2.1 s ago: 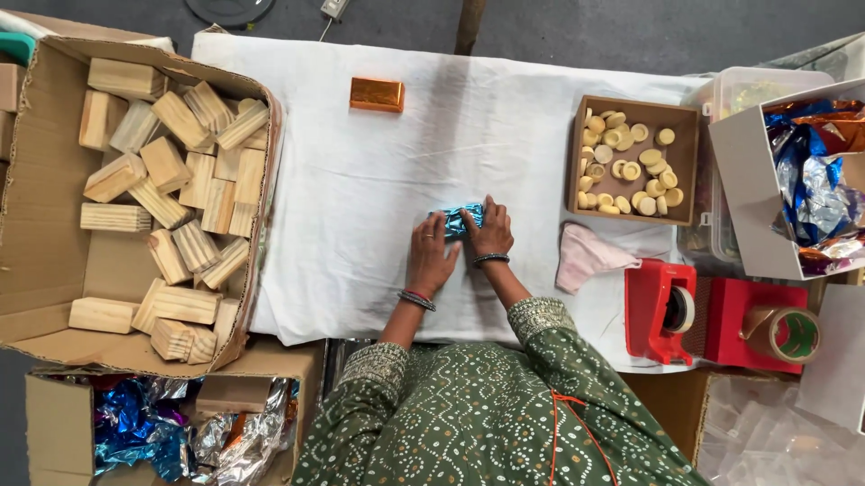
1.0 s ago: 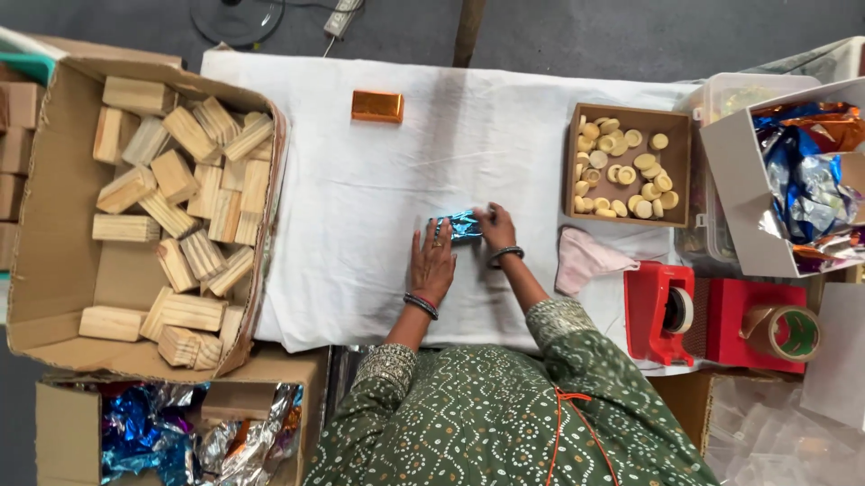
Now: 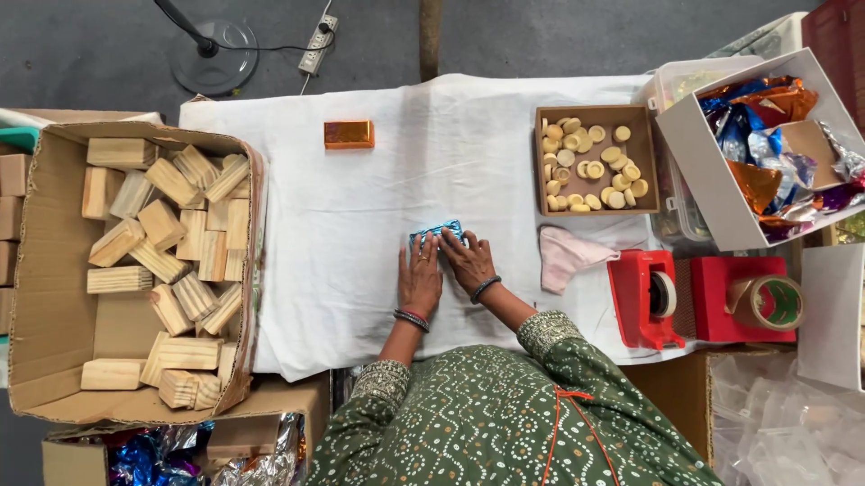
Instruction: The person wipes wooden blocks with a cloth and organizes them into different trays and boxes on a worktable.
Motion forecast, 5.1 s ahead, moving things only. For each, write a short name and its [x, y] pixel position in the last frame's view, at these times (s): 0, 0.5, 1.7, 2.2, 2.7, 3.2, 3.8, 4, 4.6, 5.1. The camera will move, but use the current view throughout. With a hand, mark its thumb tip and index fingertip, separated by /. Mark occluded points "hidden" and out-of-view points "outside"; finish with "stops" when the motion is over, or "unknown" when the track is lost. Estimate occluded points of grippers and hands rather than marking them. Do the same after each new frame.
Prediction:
piece of clear tape: hidden hidden [681, 328] [667, 344] [571, 296] [468, 244] hidden hidden hidden hidden
left hand: [442, 271]/[434, 236] [441, 268]/[433, 232] [442, 269]/[438, 234] [440, 270]/[437, 233] [437, 269]/[436, 235] [447, 269]/[441, 236] [437, 269]/[441, 240] [437, 268]/[441, 240] [437, 270]/[439, 241] [423, 244]/[416, 240]
right hand: [456, 254]/[439, 234] [530, 295]/[534, 280] [682, 325]/[681, 327] [668, 342]/[666, 344] [661, 365]/[672, 368] [468, 244]/[470, 243] [443, 237]/[447, 234] [443, 236]/[447, 233] [442, 233]/[458, 215] [463, 235]/[473, 224]

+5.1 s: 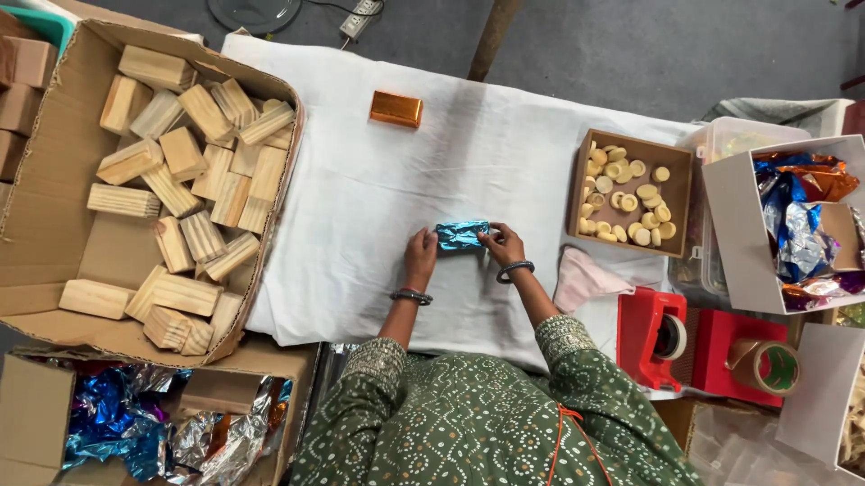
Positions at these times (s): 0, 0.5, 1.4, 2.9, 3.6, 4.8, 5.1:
blue foil-wrapped block: [462, 235] [462, 247] [464, 239] [434, 127] stops
pink wiping cloth: [584, 279] [584, 279] [584, 279] [584, 279] [584, 279] [464, 300] [507, 255]
left hand: [436, 232]/[429, 227] [424, 236]/[430, 237] [416, 245]/[416, 236] [400, 269]/[411, 280] [396, 281]/[400, 282] [424, 301]/[423, 295] [322, 261]/[323, 246]
right hand: [478, 233]/[488, 225] [496, 262]/[499, 246] [477, 260]/[481, 216] [464, 159]/[477, 131] [473, 266]/[476, 244] [474, 305]/[467, 291] [508, 262]/[512, 243]

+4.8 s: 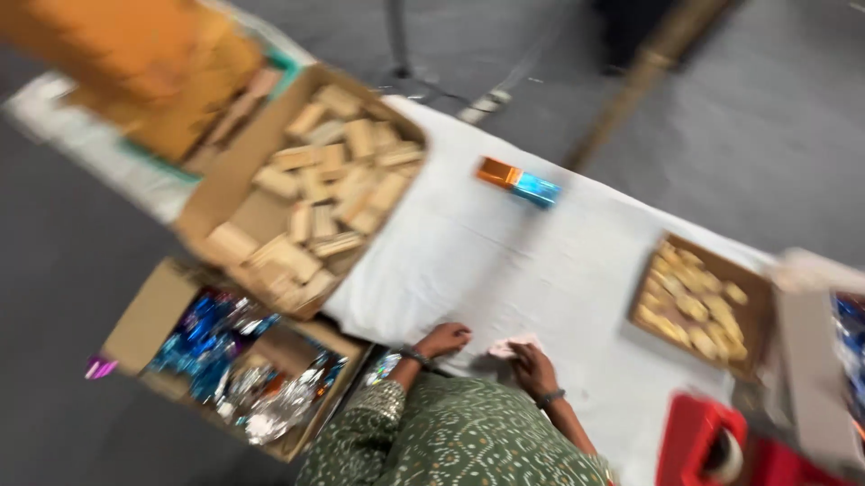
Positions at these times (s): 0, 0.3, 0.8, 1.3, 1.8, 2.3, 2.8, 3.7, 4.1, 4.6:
pink wiping cloth: [511, 347] [567, 318] [577, 312] [574, 318] [564, 316] [539, 313] [538, 258] [535, 297] [547, 296] [529, 292]
wooden block with swivel lid: [292, 259] [292, 259] [292, 259] [305, 257] [295, 250] [419, 225] [516, 291] [521, 278] [517, 296] [517, 288]
left hand: [471, 337]/[471, 333] [400, 263]/[405, 252] [266, 219]/[267, 217] [318, 242]/[285, 240] [299, 252]/[275, 235] [396, 212]/[412, 199] [511, 256]/[530, 266] [507, 243]/[521, 242] [524, 262]/[530, 290] [515, 260]/[533, 281]
right hand: [517, 359]/[515, 343] [564, 326]/[573, 311] [571, 327]/[582, 316] [562, 326]/[580, 322] [561, 333]/[573, 322] [542, 322]/[545, 309] [534, 272]/[543, 255] [517, 297]/[535, 280] [534, 305]/[555, 282] [515, 309]/[525, 282]

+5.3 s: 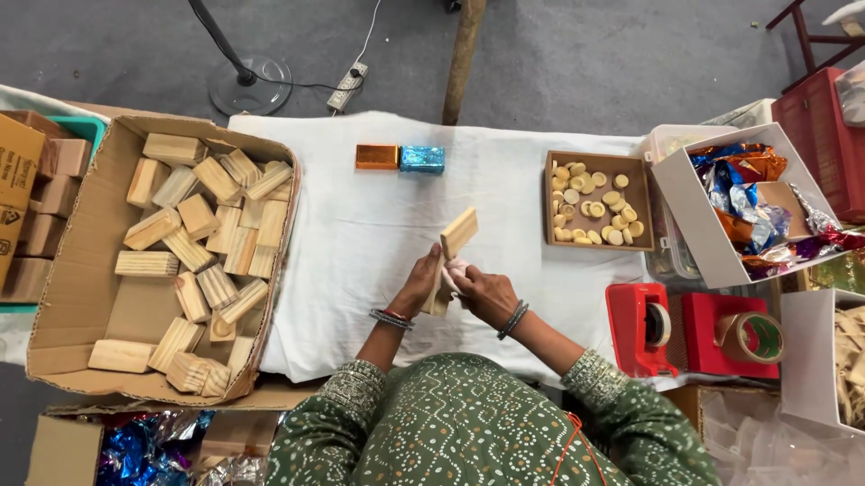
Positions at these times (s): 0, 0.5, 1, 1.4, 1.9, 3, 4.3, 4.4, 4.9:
pink wiping cloth: [457, 273] [474, 272] [462, 300] [476, 243] [464, 242] [493, 259] [474, 277] [476, 269] [479, 261]
wooden block with swivel lid: [442, 274] [430, 250] [450, 246] [442, 259] [453, 271] [437, 247] [458, 261] [457, 257] [442, 249]
left hand: [435, 243]/[457, 260] [408, 231]/[434, 233] [447, 249]/[444, 219] [406, 242]/[442, 228] [444, 251]/[455, 258] [417, 247]/[414, 226] [466, 261]/[471, 252] [470, 267]/[470, 251] [437, 246]/[444, 230]
right hand: [459, 296]/[450, 275] [479, 274]/[472, 259] [457, 277]/[450, 278] [479, 258]/[480, 247] [473, 243]/[466, 231] [488, 256]/[493, 249] [472, 288]/[465, 273] [467, 284]/[468, 267] [473, 271]/[475, 261]

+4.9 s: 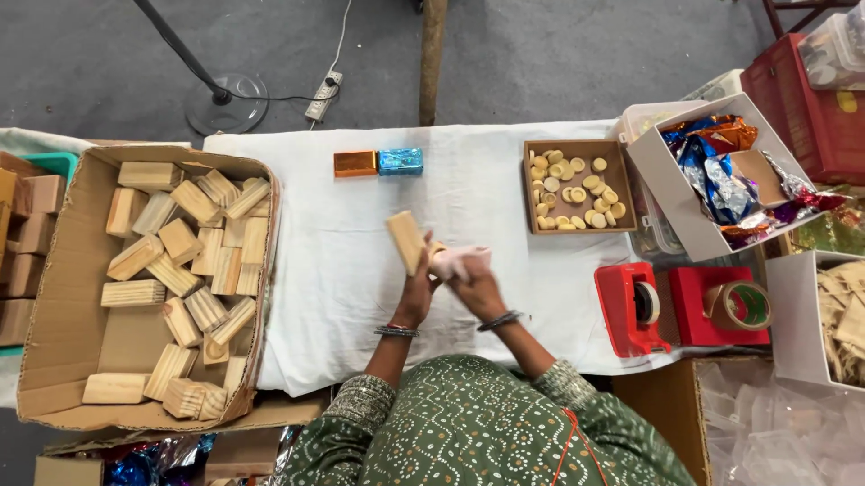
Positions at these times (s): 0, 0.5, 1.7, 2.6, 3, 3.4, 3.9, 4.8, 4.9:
pink wiping cloth: [461, 262] [462, 258] [465, 273] [476, 249] [502, 262] [501, 248] [476, 271] [501, 253] [512, 270]
wooden block with swivel lid: [423, 252] [416, 258] [447, 281] [446, 299] [448, 292] [459, 299] [449, 301] [456, 307] [452, 297]
left hand: [418, 251]/[424, 233] [409, 252]/[418, 244] [438, 259]/[443, 253] [459, 283]/[455, 277] [453, 276]/[450, 267] [458, 270]/[473, 282] [442, 269]/[464, 279] [470, 293]/[470, 291] [459, 281]/[465, 275]
right hand: [456, 272]/[457, 262] [459, 287]/[445, 267] [459, 277]/[453, 265] [464, 261]/[460, 249] [502, 255]/[497, 251] [498, 256]/[497, 243] [465, 286]/[460, 277] [504, 248]/[501, 243] [520, 251]/[516, 247]

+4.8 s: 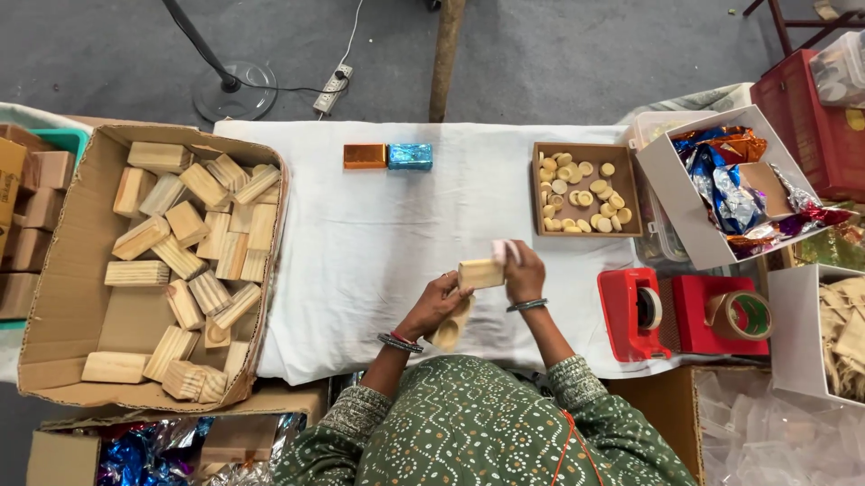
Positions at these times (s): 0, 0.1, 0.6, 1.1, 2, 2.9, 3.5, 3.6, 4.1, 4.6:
pink wiping cloth: [504, 252] [514, 269] [455, 280] [466, 280] [496, 270] [479, 281] [459, 280] [464, 270] [470, 256] [493, 267]
wooden block with swivel lid: [458, 305] [455, 295] [450, 292] [446, 291] [450, 265] [438, 254] [432, 259] [439, 258] stops
left hand: [473, 291]/[473, 289] [462, 279]/[468, 273] [446, 265]/[453, 267] [437, 255]/[453, 255] [407, 258]/[434, 252] [420, 261]/[420, 244] [430, 262]/[434, 250] [442, 264]/[445, 250] [403, 263]/[417, 253] [407, 262]/[418, 252]
right hand: [507, 247]/[505, 242] [523, 251]/[518, 246] [460, 286]/[459, 275] [463, 271]/[451, 266] [493, 266]/[492, 256] [481, 270]/[469, 261] [466, 287]/[455, 272] [465, 283]/[459, 265] [467, 273]/[466, 259] [498, 262]/[495, 253]

